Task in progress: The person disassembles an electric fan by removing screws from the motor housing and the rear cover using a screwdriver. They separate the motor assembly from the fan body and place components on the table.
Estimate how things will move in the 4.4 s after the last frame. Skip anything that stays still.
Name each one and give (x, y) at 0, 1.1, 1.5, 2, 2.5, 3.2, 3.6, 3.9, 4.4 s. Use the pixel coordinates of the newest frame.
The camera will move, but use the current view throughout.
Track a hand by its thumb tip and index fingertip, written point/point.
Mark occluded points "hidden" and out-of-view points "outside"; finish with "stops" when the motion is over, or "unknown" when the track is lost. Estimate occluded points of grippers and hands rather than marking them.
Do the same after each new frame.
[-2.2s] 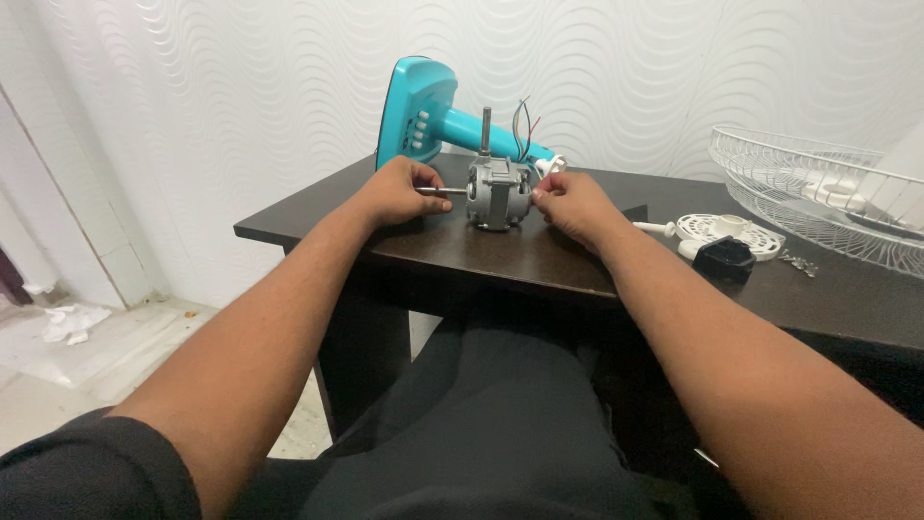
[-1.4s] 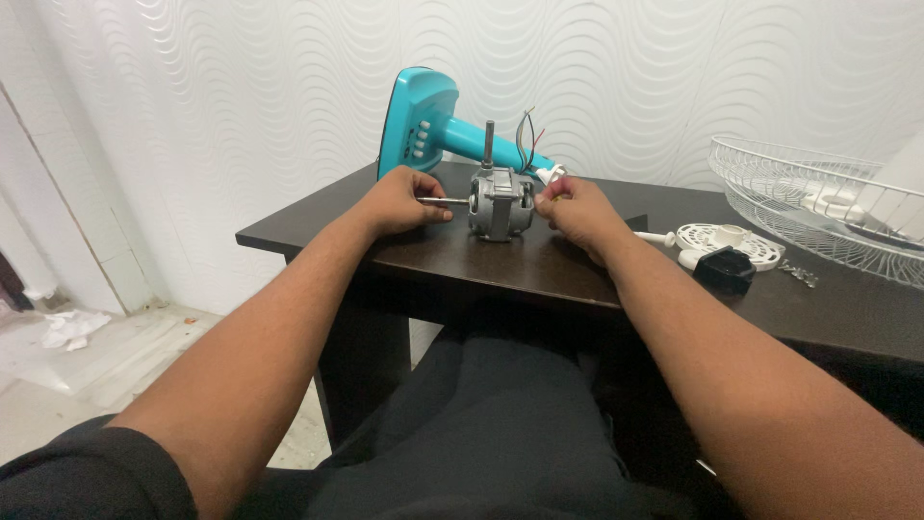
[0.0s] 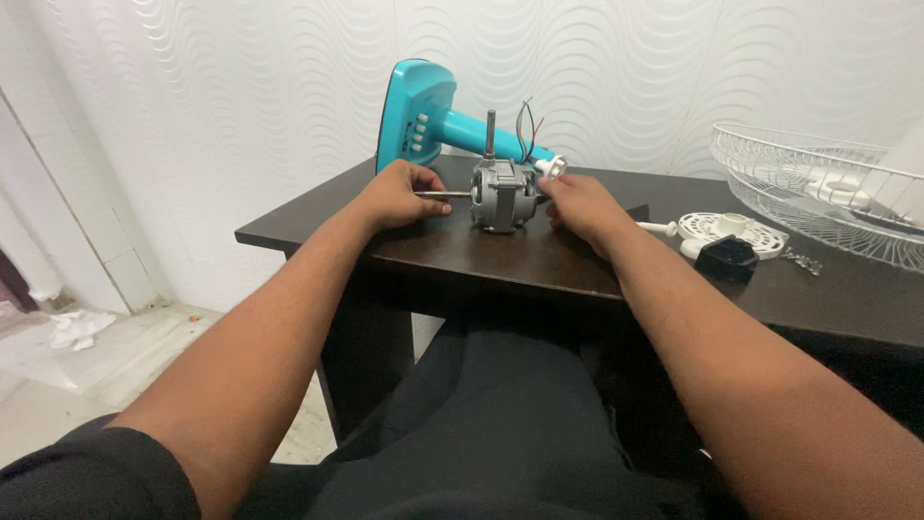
silver metal fan motor: (502, 196) (504, 197) (502, 199) (502, 200) (505, 199) (507, 195) (499, 191) (510, 184) (563, 179)
yellow screwdriver: hidden hidden hidden hidden hidden (562, 194) (586, 118) (566, 129) (612, 146)
left hand: (447, 211)/(439, 206) (460, 198)/(443, 210) (448, 198)/(444, 206) (449, 201)/(443, 206) (456, 199)/(445, 211) (465, 204)/(466, 215) (464, 193)/(460, 202) (490, 184)/(476, 190) (551, 166)/(533, 163)
right hand: (543, 182)/(540, 197) (539, 186)/(546, 202) (535, 196)/(539, 203) (535, 199)/(538, 204) (537, 198)/(541, 202) (542, 196)/(546, 190) (552, 136)/(560, 124) (539, 170)/(542, 139) (573, 186)/(588, 153)

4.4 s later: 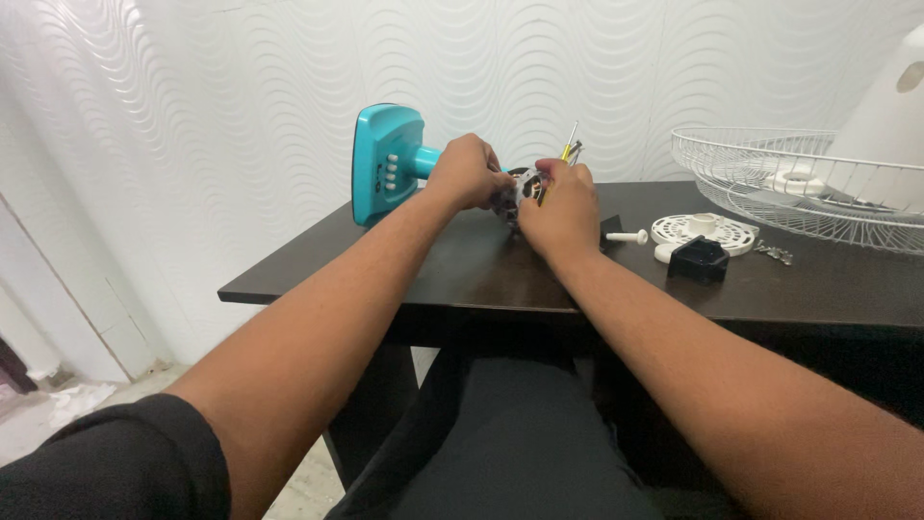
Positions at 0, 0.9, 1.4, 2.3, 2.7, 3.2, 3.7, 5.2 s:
silver metal fan motor: (521, 195) (540, 186) (549, 181) (565, 183) stops
teal fan base with black bottom plate: (385, 162) (385, 162) (385, 162) (364, 150) (360, 134) (422, 134) (420, 161) (404, 157)
yellow screwdriver: (564, 156) (607, 148) (602, 150) (534, 207) (504, 232) hidden hidden (448, 242)
left hand: (509, 182)/(492, 181) (587, 157)/(562, 157) (556, 155)/(541, 135) (375, 196)/(353, 172) (383, 196)/(346, 131) (432, 220)/(476, 175) (404, 184)/(323, 146) (410, 202)/(398, 190)
right hand: (533, 199)/(543, 165) (545, 184)/(596, 142) (545, 188)/(589, 146) (488, 198)/(488, 219) (489, 181)/(480, 216) (499, 155)/(486, 183) (485, 188)/(483, 210) (454, 235)/(459, 245)

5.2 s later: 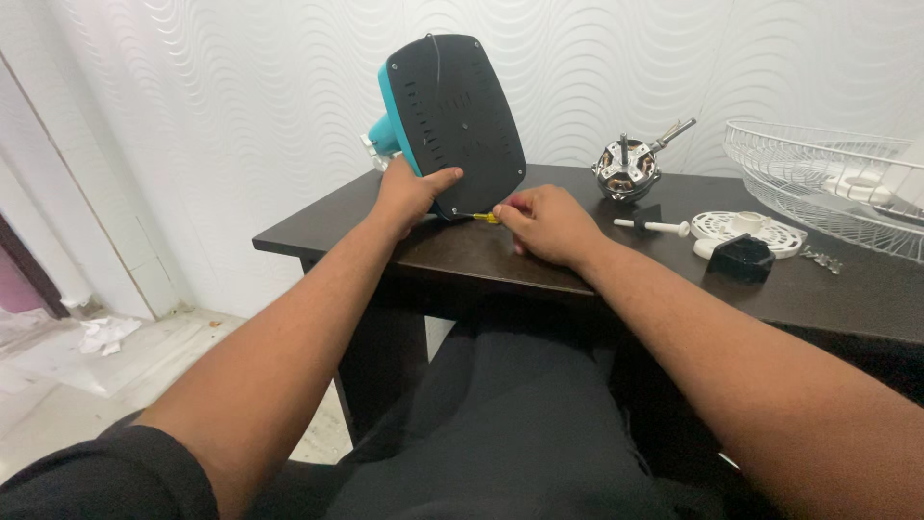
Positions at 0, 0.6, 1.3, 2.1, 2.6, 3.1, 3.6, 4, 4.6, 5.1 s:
right hand: (499, 211)/(501, 223) (501, 209)/(508, 221) (502, 212)/(506, 222) (492, 220)/(494, 210) (488, 210)/(502, 213) (495, 205)/(511, 219) (494, 203)/(512, 206) (493, 207)/(507, 208) (492, 218)/(494, 207) (487, 218)/(489, 205)

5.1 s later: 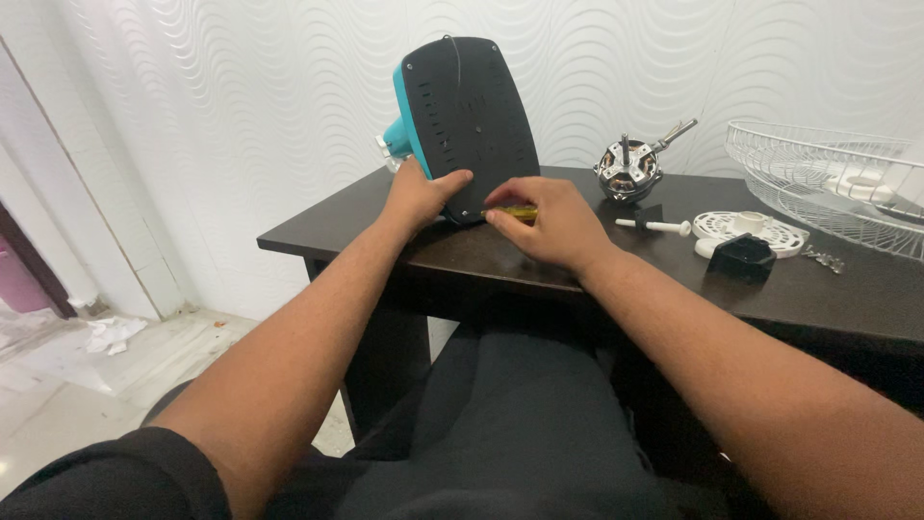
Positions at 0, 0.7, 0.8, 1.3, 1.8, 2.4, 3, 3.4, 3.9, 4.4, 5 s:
teal fan base with black bottom plate: (468, 129) (466, 128) (466, 129) (471, 130) (479, 129) (484, 129) (493, 128) stops
yellow screwdriver: (507, 212) (506, 212) (507, 212) (506, 219) (501, 228) (495, 237) stops
small silver screw: (465, 212) (464, 213) (465, 214) (469, 214) (478, 216) (487, 218) (497, 218) stops
left hand: (465, 176)/(455, 162) (465, 175)/(454, 160) (466, 175)/(455, 161) (469, 179)/(455, 165) (473, 179)/(462, 158) (482, 183)/(468, 159) (494, 188)/(468, 162) stops
right hand: (491, 216)/(493, 203) (497, 222)/(493, 210) (492, 219)/(494, 205) (510, 208)/(511, 213) (501, 240)/(496, 224) (499, 222)/(503, 220) (502, 220)/(509, 218) (497, 215)/(512, 212) (502, 221)/(511, 219) stops

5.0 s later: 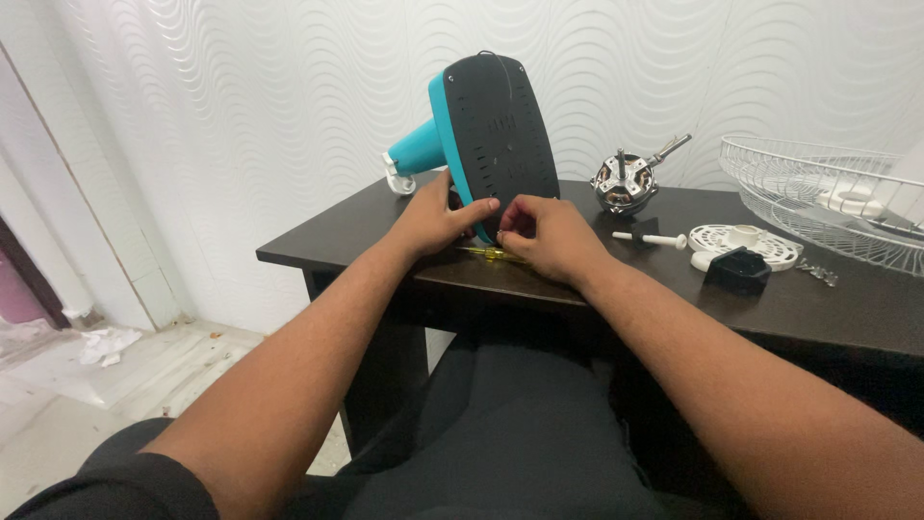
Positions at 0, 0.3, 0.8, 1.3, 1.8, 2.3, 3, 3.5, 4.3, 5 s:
small silver screw: (500, 233) (500, 230) (505, 229) (509, 205) (514, 206) (666, 239) (842, 276) (846, 284) (835, 279) hidden
right hand: (501, 238)/(509, 233) (504, 233)/(511, 227) (508, 234)/(518, 231) (514, 211)/(512, 202) (513, 212)/(519, 202) (713, 205)/(725, 214) (853, 284)/(868, 279) (880, 304)/(874, 299) (872, 298)/(866, 295) (869, 294)/(899, 277)

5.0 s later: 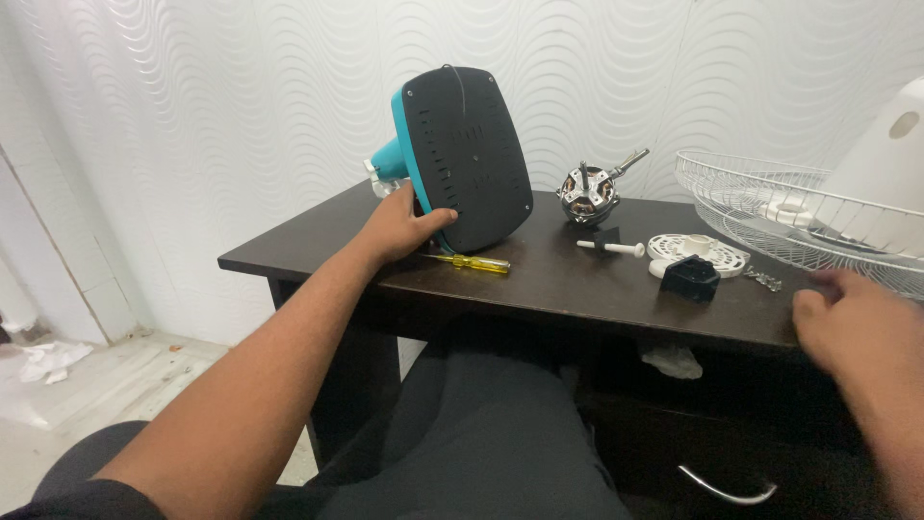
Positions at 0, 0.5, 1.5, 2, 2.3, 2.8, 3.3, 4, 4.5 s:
teal fan base with black bottom plate: (462, 159) (460, 155) (430, 151) (431, 148) (432, 147) (435, 147) (450, 163) (457, 167) (457, 169)
yellow screwdriver: (471, 261) (471, 261) (507, 222) (503, 228) (502, 230) (492, 232) (486, 233) (470, 234) (469, 238)
left hand: (451, 215)/(434, 192) (435, 203)/(421, 182) (389, 167)/(363, 152) (385, 177)/(349, 146) (384, 180)/(350, 144) (389, 181)/(357, 145) (404, 163)/(378, 153) (434, 199)/(417, 195) (434, 201)/(415, 191)
right hand: (811, 298)/(837, 282) (638, 245)/(634, 257) (496, 220)/(510, 214) (494, 229)/(502, 227) (495, 230)/(501, 230) (491, 232)/(505, 234) (492, 225)/(509, 239) (477, 237)/(486, 239) (473, 238)/(484, 240)

